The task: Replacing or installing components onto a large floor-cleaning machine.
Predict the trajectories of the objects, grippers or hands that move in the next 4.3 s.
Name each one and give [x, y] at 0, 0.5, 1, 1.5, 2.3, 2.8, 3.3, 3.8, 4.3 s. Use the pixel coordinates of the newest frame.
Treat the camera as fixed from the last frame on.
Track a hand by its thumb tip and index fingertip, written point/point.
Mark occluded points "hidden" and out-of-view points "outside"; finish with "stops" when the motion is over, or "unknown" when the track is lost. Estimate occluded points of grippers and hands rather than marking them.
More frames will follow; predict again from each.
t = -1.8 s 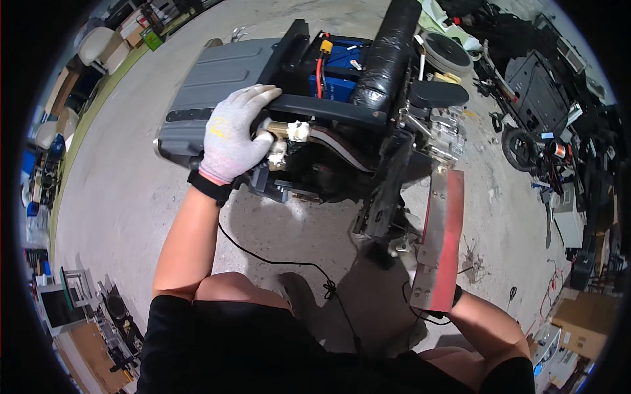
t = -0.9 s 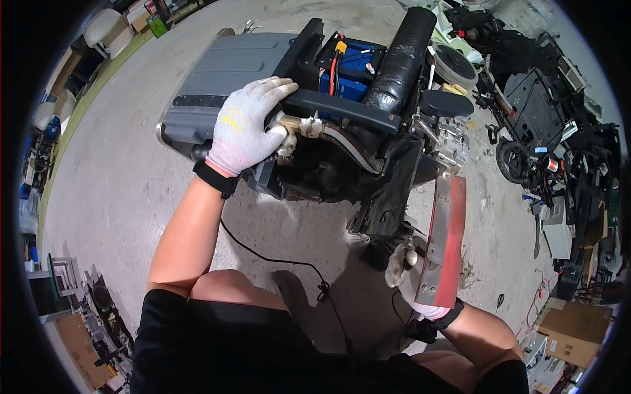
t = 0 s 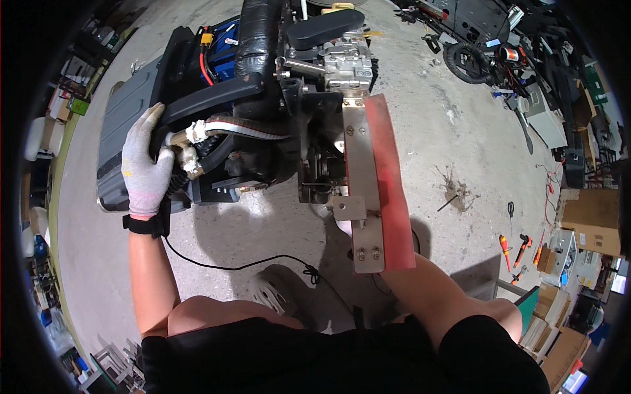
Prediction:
black metal link bar: hidden hidden [373, 196] [370, 195] [371, 194] [362, 196] [367, 208] [347, 255] [282, 255]
left hand: [159, 144]/[161, 108] [162, 139]/[163, 108] [162, 143]/[162, 108] [164, 142]/[162, 108] [162, 144]/[162, 108] [162, 143]/[161, 108] [164, 144]/[161, 108] [168, 145]/[163, 107] [296, 245]/[290, 215]
right hand: [345, 190]/[338, 193] [339, 188]/[333, 196] [351, 187]/[345, 191] [346, 197]/[342, 194] [339, 194]/[337, 183] [332, 206]/[330, 193] [336, 206]/[342, 208] [325, 256]/[333, 252] [296, 248]/[288, 223]

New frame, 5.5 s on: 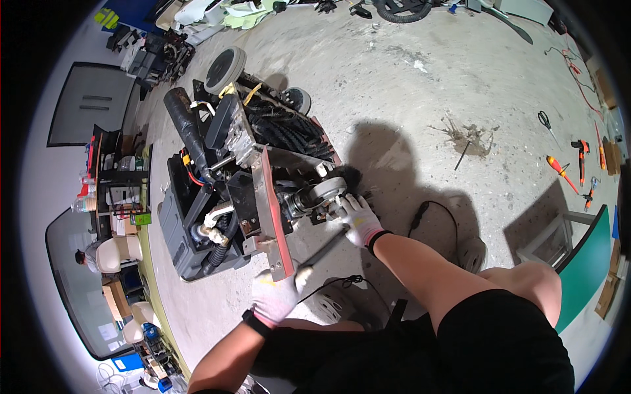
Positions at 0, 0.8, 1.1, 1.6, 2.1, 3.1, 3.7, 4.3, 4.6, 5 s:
metal squeegee bar with red rubber blade: [272, 214] [272, 214] [272, 214] [272, 214] [272, 214] [272, 214] [272, 214] [272, 214] [273, 214] [233, 205]
black metal link bar: [323, 249] [413, 201] hidden hidden hidden hidden hidden hidden hidden hidden
short black hex key: hidden hidden hidden [400, 168] [395, 189] hidden hidden hidden hidden hidden
left hand: [306, 274]/[292, 273] [384, 266]/[379, 240] [376, 273]/[373, 247] [369, 271]/[366, 251] [358, 261]/[355, 238] [334, 254]/[324, 242] [346, 259]/[341, 242] [352, 256]/[348, 238] [303, 229]/[310, 228] [243, 215]/[263, 214]
right hand: [347, 224]/[341, 210] [411, 216]/[410, 221] [430, 67]/[426, 57] [398, 178]/[397, 178] [397, 194]/[398, 196] [380, 218]/[388, 212] [387, 221]/[394, 216] stops

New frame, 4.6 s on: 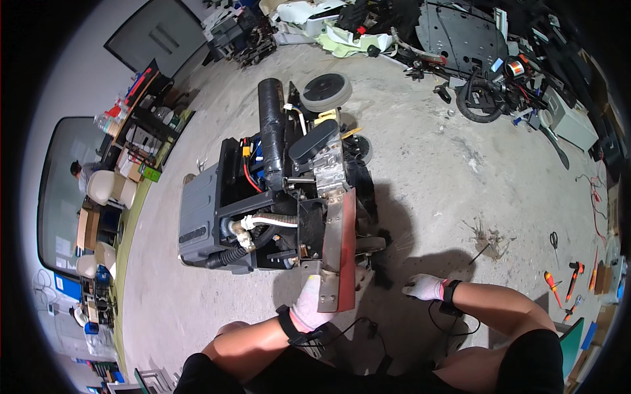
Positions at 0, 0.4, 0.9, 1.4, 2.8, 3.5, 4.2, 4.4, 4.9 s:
metal squeegee bar with red rubber blade: [339, 251] [314, 228] [333, 128] stops
short black hex key: hidden hidden hidden hidden [452, 265] [557, 286] stops
long black hex key: [479, 253] [479, 253] [479, 253] [479, 253] [479, 253] [479, 253] [479, 253] [476, 251] [468, 247]
left hand: [351, 273]/[355, 274] [320, 242]/[332, 248] [310, 214]/[307, 180] [320, 223]/[318, 220] [350, 268]/[354, 262] [349, 235]/[333, 237] [334, 230]/[319, 234] [330, 224]/[319, 232] [324, 223]/[308, 235]
right hand: [402, 290]/[405, 285] [400, 290]/[405, 288] [402, 291]/[408, 289] [402, 291]/[408, 283] [446, 271]/[447, 270] [558, 285]/[556, 291] [523, 256]/[522, 252] [467, 263]/[469, 262] [462, 263]/[462, 261]

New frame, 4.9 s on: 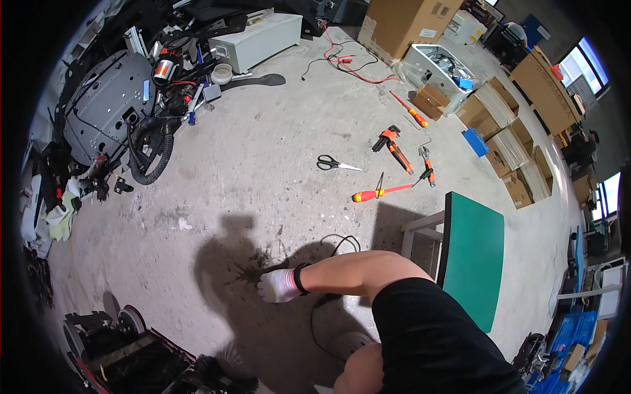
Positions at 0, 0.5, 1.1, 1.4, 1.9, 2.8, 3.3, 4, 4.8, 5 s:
long black hex key: [260, 284] [350, 170] [375, 163] [375, 163] [375, 163] [375, 163] [375, 163] [375, 163] [375, 163] hidden
thin hex key: [427, 142] [427, 142] [427, 142] [427, 142] [427, 142] [427, 142] [427, 142] [409, 156] hidden hidden
green-topped stool: [463, 254] [463, 254] [461, 347] hidden hidden [450, 343] stops
right hand: [272, 299]/[272, 296] [352, 177]/[356, 172] [447, 270]/[458, 265] [454, 278]/[460, 280] [382, 130]/[384, 147] [433, 168]/[437, 174] [414, 156]/[422, 150] [409, 164]/[412, 159] [461, 280]/[462, 286] [450, 232]/[451, 238]

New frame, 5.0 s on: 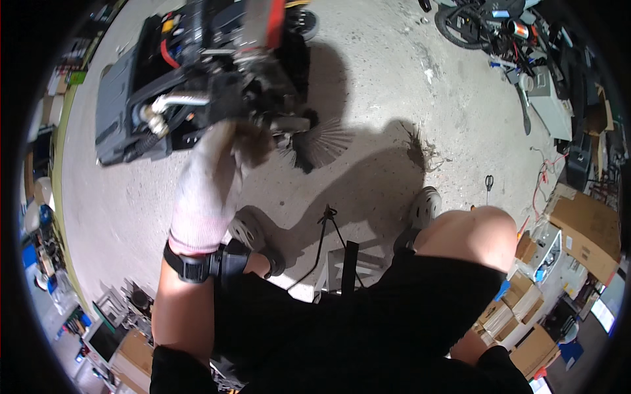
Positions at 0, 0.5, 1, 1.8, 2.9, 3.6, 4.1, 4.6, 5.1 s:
thin hex key: hidden hidden hidden hidden [259, 76] [264, 72] [267, 67] [249, 66] [266, 62]
left hand: [224, 128]/[254, 132] [165, 174]/[202, 170] [122, 210]/[146, 195] [191, 156]/[212, 147] [287, 90]/[303, 82] [294, 82]/[298, 73] [286, 67]/[289, 65] [280, 62]/[294, 60] [283, 63]/[292, 64]
right hand: [462, 282]/[458, 284] [604, 172]/[600, 170] unknown

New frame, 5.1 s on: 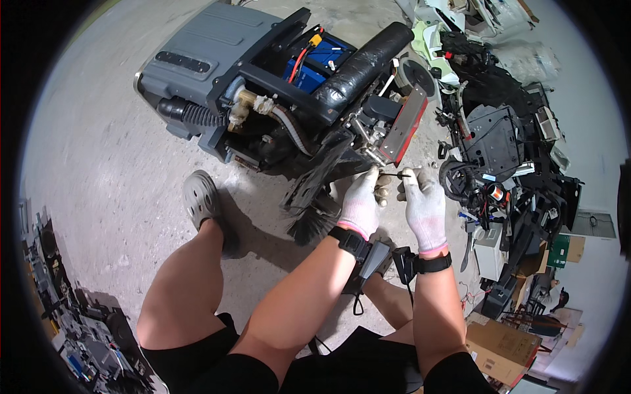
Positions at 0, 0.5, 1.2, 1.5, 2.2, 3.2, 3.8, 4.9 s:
thin hex key: [392, 174] [385, 177] [373, 180] [374, 181] [382, 167] [369, 183] hidden hidden
left hand: [373, 167]/[378, 172] [366, 167]/[373, 171] [362, 166]/[370, 173] [363, 168]/[371, 175] [362, 167]/[371, 171] [369, 202]/[362, 194] [342, 192]/[346, 194] [332, 192]/[336, 195]
right hand: [407, 173]/[404, 180] [401, 181]/[394, 191] [384, 186]/[373, 187] [385, 188]/[374, 188] [395, 167]/[395, 176] [383, 173]/[375, 182] [361, 172]/[353, 168] [355, 167]/[345, 170]

